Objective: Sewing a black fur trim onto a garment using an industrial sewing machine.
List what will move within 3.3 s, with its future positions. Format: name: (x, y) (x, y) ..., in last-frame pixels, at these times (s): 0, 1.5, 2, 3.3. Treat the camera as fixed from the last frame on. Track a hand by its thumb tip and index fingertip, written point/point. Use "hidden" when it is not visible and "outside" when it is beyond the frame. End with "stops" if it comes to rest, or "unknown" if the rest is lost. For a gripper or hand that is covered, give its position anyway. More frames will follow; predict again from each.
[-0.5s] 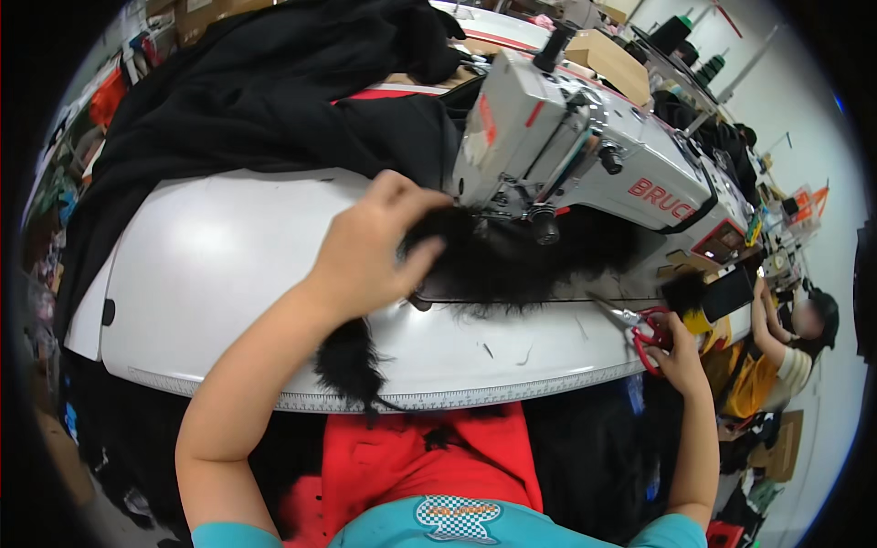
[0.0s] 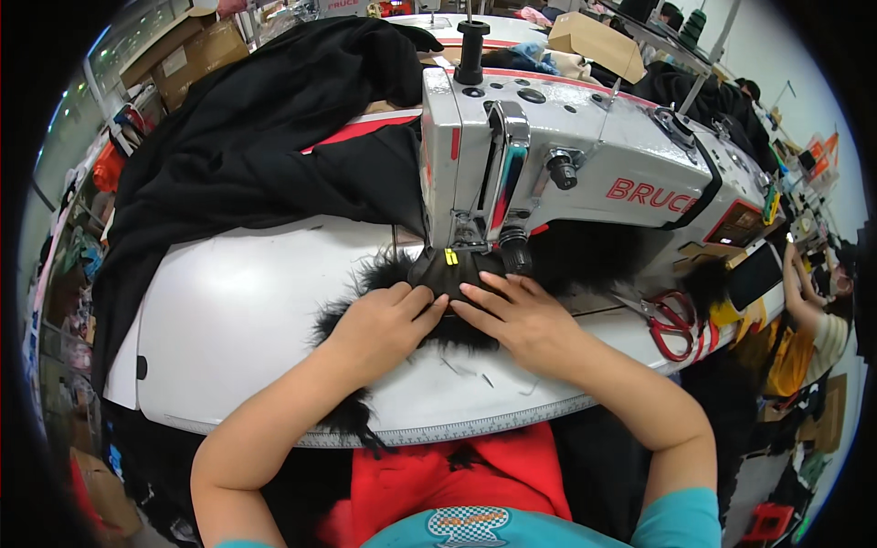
black garment with fur trim: (432, 281) (212, 244) (143, 233) (192, 306)
left hand: (415, 324)/(443, 297) (117, 260)/(125, 253) unknown
right hand: (503, 331)/(465, 299) (489, 305)/(478, 284) (219, 267)/(209, 252) (193, 312)/(161, 293)

